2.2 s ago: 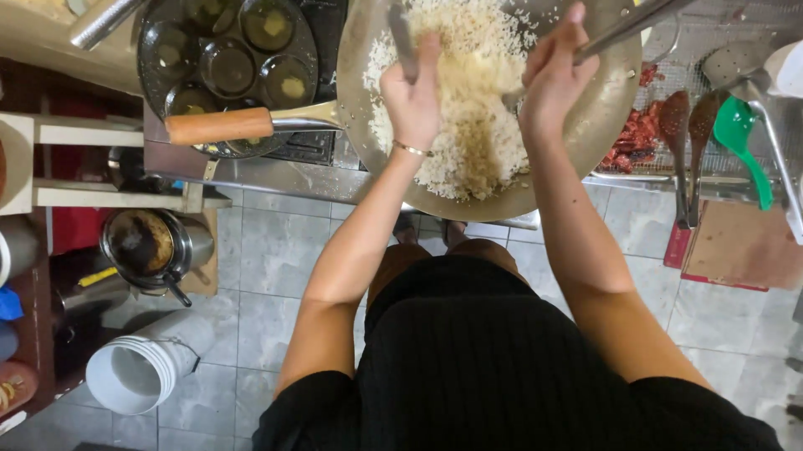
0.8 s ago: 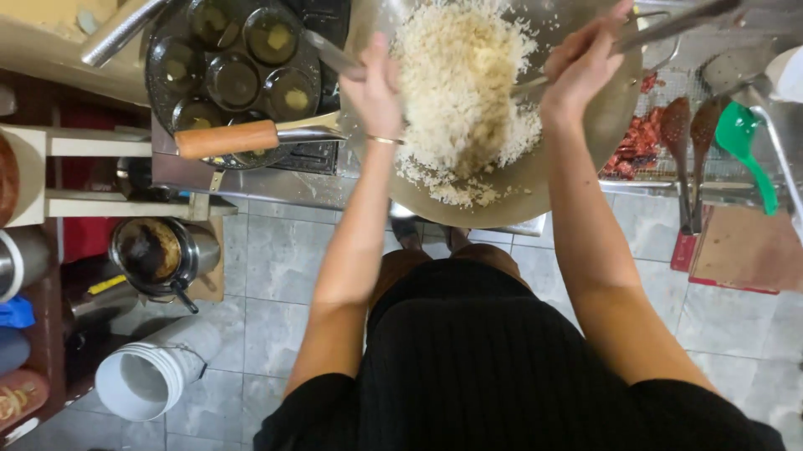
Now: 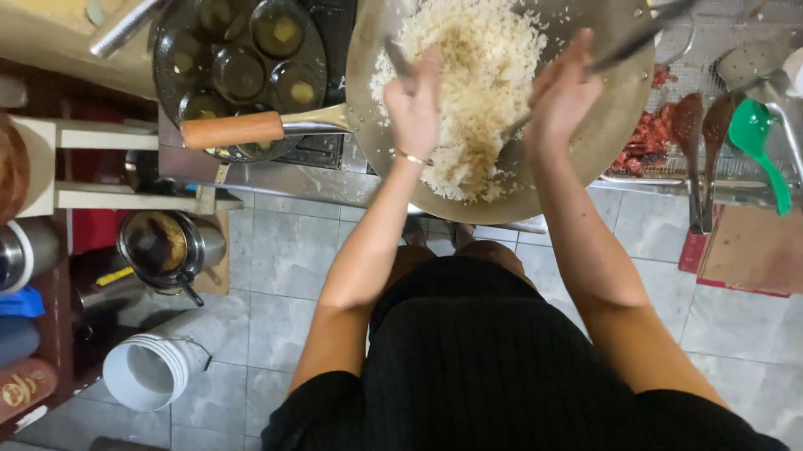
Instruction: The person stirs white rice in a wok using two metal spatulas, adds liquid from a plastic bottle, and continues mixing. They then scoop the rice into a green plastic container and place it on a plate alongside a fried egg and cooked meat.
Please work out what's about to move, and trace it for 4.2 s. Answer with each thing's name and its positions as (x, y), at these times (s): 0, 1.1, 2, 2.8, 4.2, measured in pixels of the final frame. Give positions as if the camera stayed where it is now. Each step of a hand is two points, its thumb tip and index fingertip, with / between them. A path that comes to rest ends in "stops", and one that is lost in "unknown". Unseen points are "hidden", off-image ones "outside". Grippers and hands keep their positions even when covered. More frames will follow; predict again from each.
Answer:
metal spatula: (412, 88) (449, 115) (355, 113) (373, 70) (425, 98)
long metal spatula: (582, 73) (534, 132) (471, 62) (563, 2) outside
left hand: (430, 51)/(427, 98) (486, 81)/(485, 116) (369, 76)/(378, 124) (402, 28)/(400, 64) (454, 52)/(445, 101)
right hand: (589, 34)/(561, 78) (585, 128)/(526, 125) (446, 23)/(439, 62) outside outside

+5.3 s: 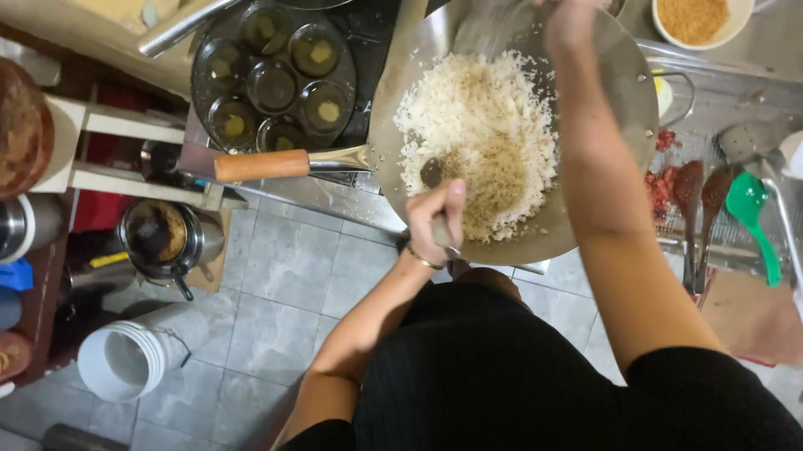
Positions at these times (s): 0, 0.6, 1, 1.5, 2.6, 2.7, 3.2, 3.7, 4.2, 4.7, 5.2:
metal spatula: (438, 215) (439, 207) (429, 206) (431, 211) (421, 204) (417, 201) (388, 132) (398, 124) (441, 127) (447, 106) (420, 122)
long metal spatula: (533, 10) (568, 154) (550, 227) (545, 40) (557, 93) (570, 93) (625, 108) (687, 148) (591, 109) (527, 108) (498, 161)
white rice: (479, 140) (479, 140) (484, 133) (478, 142) (473, 146) (474, 145) (485, 144) (494, 140) (483, 134) (482, 138) (486, 125)
left hand: (460, 184)/(457, 220) (457, 166)/(453, 207) (451, 165)/(446, 207) (454, 178)/(447, 212) (447, 168)/(437, 205) (443, 164)/(433, 203) (411, 92)/(415, 132) (428, 94)/(422, 142) (470, 100)/(455, 145) (469, 82)/(457, 122) (438, 91)/(431, 133)
right hand: outside/(565, 2) (581, 164)/(532, 162) (558, 265)/(509, 220) outside/(539, 41) (612, 45)/(586, 35) (618, 42)/(599, 37) (630, 97)/(628, 99) (721, 109)/(652, 111) (605, 80)/(550, 82) (508, 78)/(485, 97) (492, 140)/(478, 153)

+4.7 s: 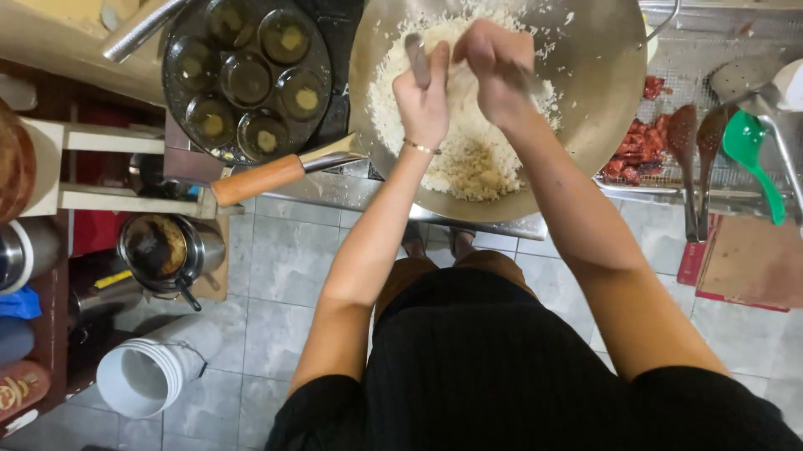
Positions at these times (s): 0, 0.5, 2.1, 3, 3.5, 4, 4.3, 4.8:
metal spatula: (422, 78) (395, 98) (372, 106) (353, 135) (411, 196) (392, 157) (405, 144) (387, 158)
long metal spatula: (504, 69) (481, 130) (628, 67) (491, 104) outside (435, 24) (551, 85) (593, 86)
white rice: (462, 108) (464, 93) (461, 104) (461, 96) (458, 106) (449, 118) (467, 111) (465, 110)
left hand: (441, 49)/(435, 94) (410, 62)/(409, 109) (401, 55)/(385, 109) (376, 108)/(391, 146) (425, 155)/(432, 199) (411, 126)/(412, 177) (413, 114)/(422, 165) (394, 117)/(405, 170)
right hand: (480, 38)/(460, 63) (472, 108)/(460, 124) (675, 52)/(654, 20) (453, 98)/(455, 125) outside outside/(434, 23) (549, 90)/(519, 119) (622, 44)/(560, 93)

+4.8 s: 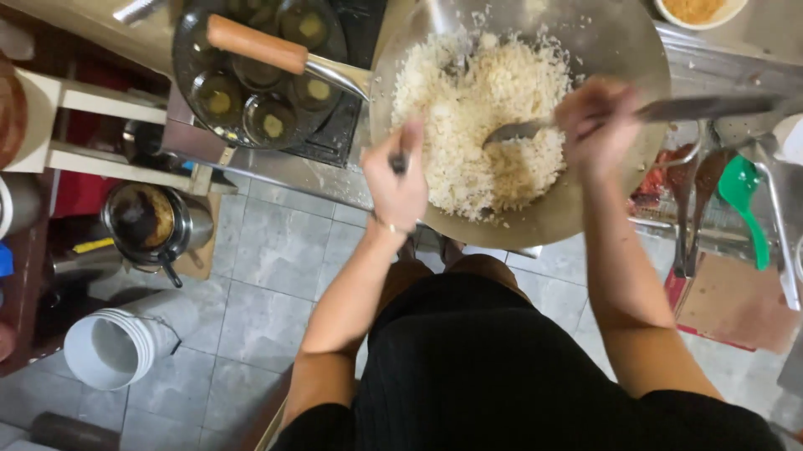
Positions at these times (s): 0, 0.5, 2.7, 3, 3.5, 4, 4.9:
metal spatula: (399, 160) (407, 199) (380, 124) (367, 95) (430, 65) (448, 74) (468, 69)
long metal spatula: (609, 116) hidden (669, 89) (655, 84) (595, 121) (584, 84) (591, 38)
steel wok with wooden handle: (519, 106) (500, 95) (508, 104) stops
white rice: (482, 123) (461, 119) (491, 111) (488, 111) (486, 110) (483, 111) (481, 115)
left hand: (413, 121)/(415, 175) (430, 163)/(421, 208) (405, 87)/(391, 142) (398, 62)/(404, 96) (472, 44)/(474, 60) (474, 47)/(464, 89) (502, 42)/(485, 84)

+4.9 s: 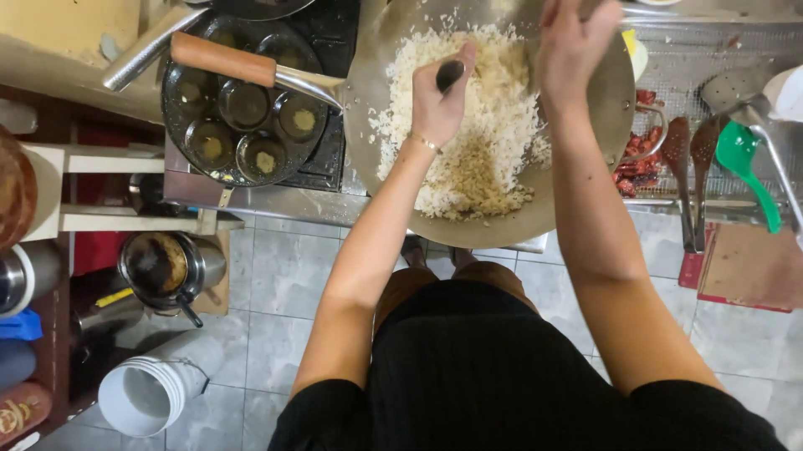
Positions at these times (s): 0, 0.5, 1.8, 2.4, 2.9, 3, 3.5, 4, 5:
metal spatula: (445, 83) (456, 80) (437, 169) (391, 105) (428, 103) (419, 107) (375, 105) (428, 87) (440, 123)
long metal spatula: (562, 31) (515, 72) (514, 143) (597, 102) (590, 85) (594, 104) (639, 56) (563, 73) (549, 106)
white rice: (467, 123) (461, 125) (462, 118) (470, 126) (485, 127) (477, 122) (468, 110) (468, 124) (460, 117)
left hand: (474, 52)/(465, 93) (484, 56)/(478, 90) (458, 141)/(460, 172) (421, 79)/(416, 127) (460, 77)/(446, 123) (445, 90)/(433, 136) (405, 81)/(398, 129) (463, 69)/(442, 109) (469, 100)/(447, 144)
right hand: outside (512, 36)/(504, 67) (502, 109)/(491, 147) (611, 55)/(588, 91) (591, 68)/(593, 89) (594, 56)/(577, 95) (664, 6)/(615, 47) (566, 52)/(525, 85) (542, 75)/(524, 119)

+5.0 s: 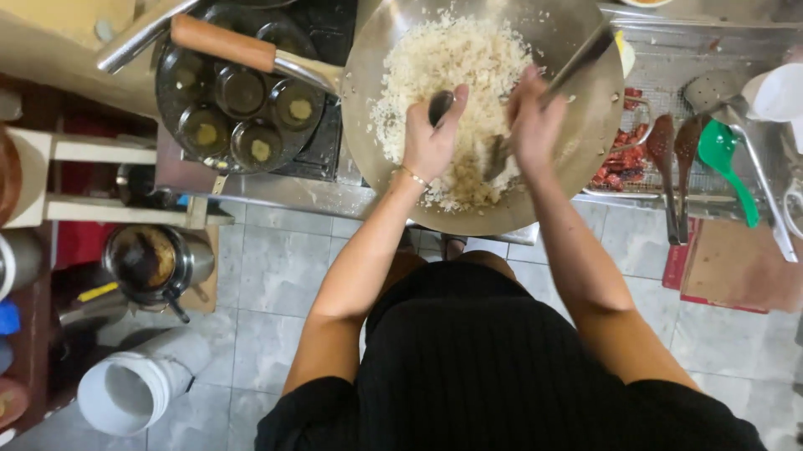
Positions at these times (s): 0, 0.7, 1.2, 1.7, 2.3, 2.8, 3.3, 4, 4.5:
metal spatula: (438, 113) (407, 163) (400, 187) (367, 197) (395, 206) (383, 199) (365, 221) (392, 158) (359, 127)
long metal spatula: (542, 100) outside (499, 99) (544, 133) (506, 81) (493, 90) (517, 158) (575, 99) (534, 44)
steel wok with wooden handle: (482, 100) (482, 100) (482, 100) (479, 107) (471, 107) (470, 107) (470, 113) (480, 107) (476, 104)
white rice: (457, 108) (453, 123) (441, 124) (447, 117) (429, 137) (427, 143) (431, 133) (451, 138) (443, 132)
left hand: (467, 90)/(444, 133) (420, 134)/(423, 167) (413, 149)/(414, 183) (383, 153)/(393, 192) (402, 165)/(407, 199) (396, 161)/(396, 198) (392, 170)/(390, 215) (406, 121)/(412, 155) (368, 96)/(378, 126)
right hand: (536, 70)/(518, 112) outside (491, 91)/(463, 109) (570, 114)/(510, 126) (534, 44)/(491, 72) (503, 61)/(474, 94) (508, 151)/(470, 161) (618, 68)/(602, 91) (551, 11)/(506, 48)

